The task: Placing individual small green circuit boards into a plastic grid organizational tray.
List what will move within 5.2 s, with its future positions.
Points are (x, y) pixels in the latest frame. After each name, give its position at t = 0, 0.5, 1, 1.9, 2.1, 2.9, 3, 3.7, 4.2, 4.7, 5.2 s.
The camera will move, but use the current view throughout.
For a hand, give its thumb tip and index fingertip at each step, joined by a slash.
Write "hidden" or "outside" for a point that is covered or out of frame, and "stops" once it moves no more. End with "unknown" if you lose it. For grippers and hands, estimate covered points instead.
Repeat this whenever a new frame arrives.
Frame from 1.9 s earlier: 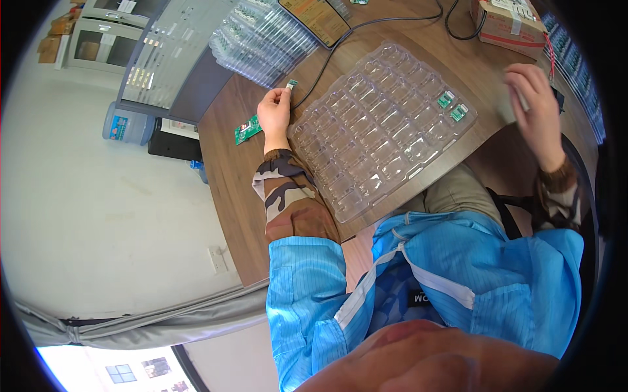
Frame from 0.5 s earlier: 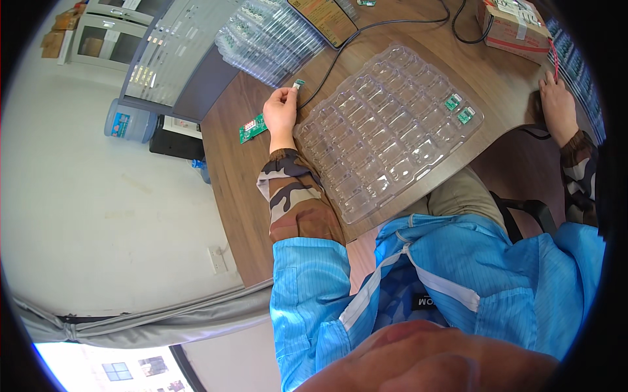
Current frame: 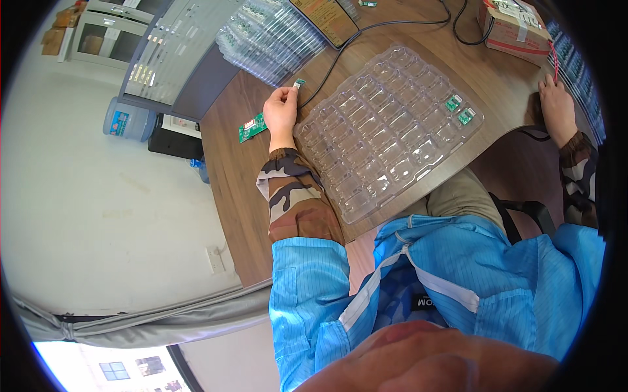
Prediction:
small green circuit board: (299, 82) (301, 81) (300, 81) (316, 62) (320, 58) (361, 59) stops
small green circuit board: (453, 103) (453, 103) (453, 103) (453, 103) (453, 103) (453, 103) (453, 103) (456, 102) (342, 70) (298, 67) (295, 72)
right hand: (547, 94)/(545, 84) (551, 95)/(546, 84) (443, 56)/(447, 47) (295, 58)/(299, 57) (327, 53)/(329, 51) (471, 107)/(456, 95) (469, 104)/(453, 92) (465, 100)/(460, 90) (339, 63)/(334, 63) (296, 62)/(298, 62) (293, 68)/(293, 67)

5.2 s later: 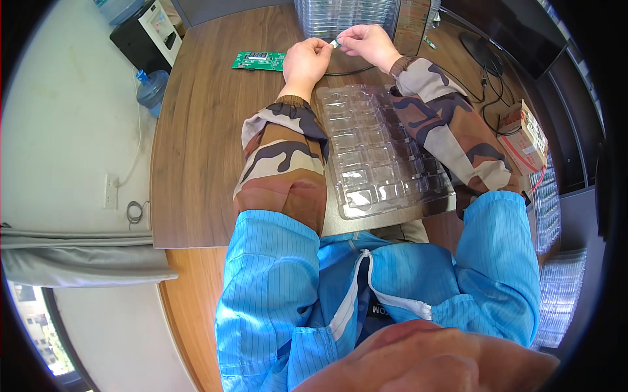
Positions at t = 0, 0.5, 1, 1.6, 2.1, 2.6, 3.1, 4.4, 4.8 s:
small green circuit board: (337, 43) (341, 39) (338, 44) (333, 46) (335, 47) (334, 47) (334, 48) (329, 57) (329, 56)
small white cable connector: (333, 45) (336, 41) (331, 46) (328, 48) (328, 49) (328, 49) (328, 49) (325, 57) (325, 56)
left hand: (330, 47)/(326, 48) (335, 45)/(327, 46) (329, 48)/(324, 49) (327, 50)/(320, 52) (327, 51)/(321, 52) (326, 51)/(319, 51) (326, 51)/(319, 51) (323, 58)/(315, 60) (323, 56)/(315, 59)
right hand: (340, 39)/(338, 38) (348, 42)/(351, 33) (522, 190)/(524, 185) (516, 198)/(516, 194) (516, 200)/(517, 189) (518, 200)/(518, 191) (517, 200)/(516, 193) (412, 51)/(422, 36) (440, 113)/(445, 97)

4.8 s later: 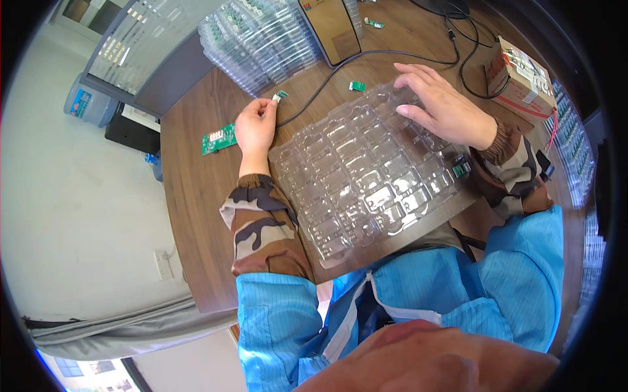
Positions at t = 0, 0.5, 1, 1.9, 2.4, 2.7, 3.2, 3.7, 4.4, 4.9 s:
small green circuit board: (357, 86) (357, 86) (477, 110) (592, 176) (584, 175) (583, 174) hidden hidden hidden hidden
small green circuit board: (282, 95) (285, 89) (284, 90) (265, 98) (259, 100) (259, 100) (259, 99) (262, 101) (275, 95) (279, 95)
small white cable connector: (277, 99) (279, 93) (278, 94) (261, 102) (255, 104) (255, 104) (256, 103) (258, 104) (270, 99) (274, 99)
left hand: (274, 101)/(270, 105) (278, 97)/(273, 99) (275, 97)/(273, 99) (261, 103)/(259, 108) (255, 104)/(254, 110) (256, 104)/(254, 109) (254, 103)/(253, 109) (258, 105)/(257, 110) (269, 100)/(265, 103) (272, 102)/(268, 105)
right hand: (405, 112)/(405, 88) (408, 111)/(406, 70) (356, 86)/(355, 75) (592, 180)/(594, 175) (584, 176)/(587, 174) (583, 175)/(585, 174) (585, 179)/(585, 179) (592, 181)/(594, 178) (459, 126)/(454, 117) (413, 83)/(410, 78)

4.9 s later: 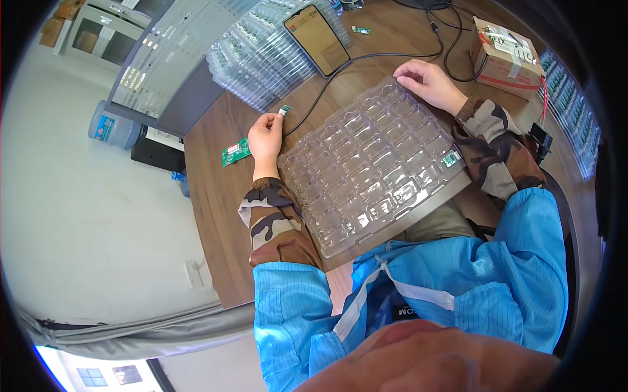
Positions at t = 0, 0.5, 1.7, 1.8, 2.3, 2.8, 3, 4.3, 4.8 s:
right hand: (401, 79)/(398, 76) (400, 86)/(396, 75) (402, 86)/(394, 76) (400, 86)/(393, 77) (450, 96)/(447, 89) (539, 150)/(533, 126) (536, 137)/(532, 125) (527, 124)/(529, 121) (533, 129)/(531, 121)

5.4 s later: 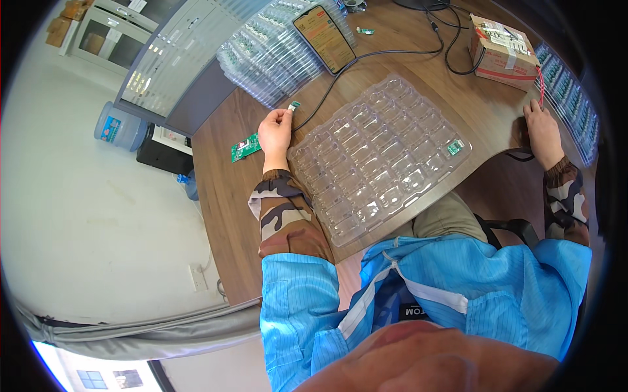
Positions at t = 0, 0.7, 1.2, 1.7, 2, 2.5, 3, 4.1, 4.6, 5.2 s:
small green circuit board: (295, 104) (296, 104) (295, 104) (295, 105) (295, 105) (294, 104) (298, 100) (361, 81) stops
right hand: (535, 122)/(531, 114) (535, 121)/(531, 110) (534, 120)/(530, 111) (535, 121)/(531, 112) (536, 122)/(531, 110) (443, 90)/(441, 88) (301, 96)/(297, 95) (385, 74)/(382, 71) (471, 153)/(454, 139) (468, 158)/(457, 143)

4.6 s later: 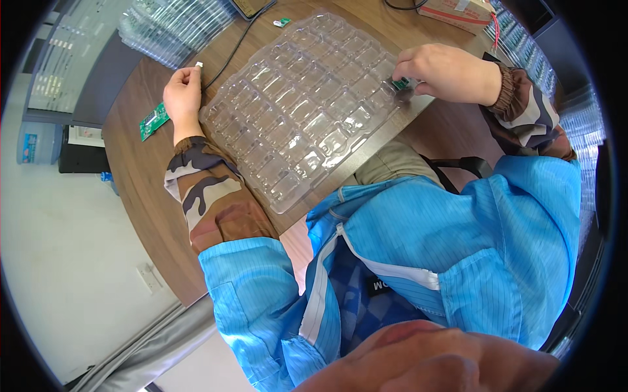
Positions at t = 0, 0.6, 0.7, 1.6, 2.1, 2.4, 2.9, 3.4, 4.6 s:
small green circuit board: (400, 84) (407, 81) (411, 80) (209, 42) (198, 48) (199, 49) (199, 48) (199, 50) (199, 54)
right hand: (422, 91)/(400, 77) (419, 97)/(405, 81) (424, 94)/(408, 79) (206, 37)/(205, 36) (193, 46)/(193, 46) (194, 47)/(194, 45) (195, 47)/(194, 45) (195, 48)/(196, 47) (488, 60)/(484, 47)

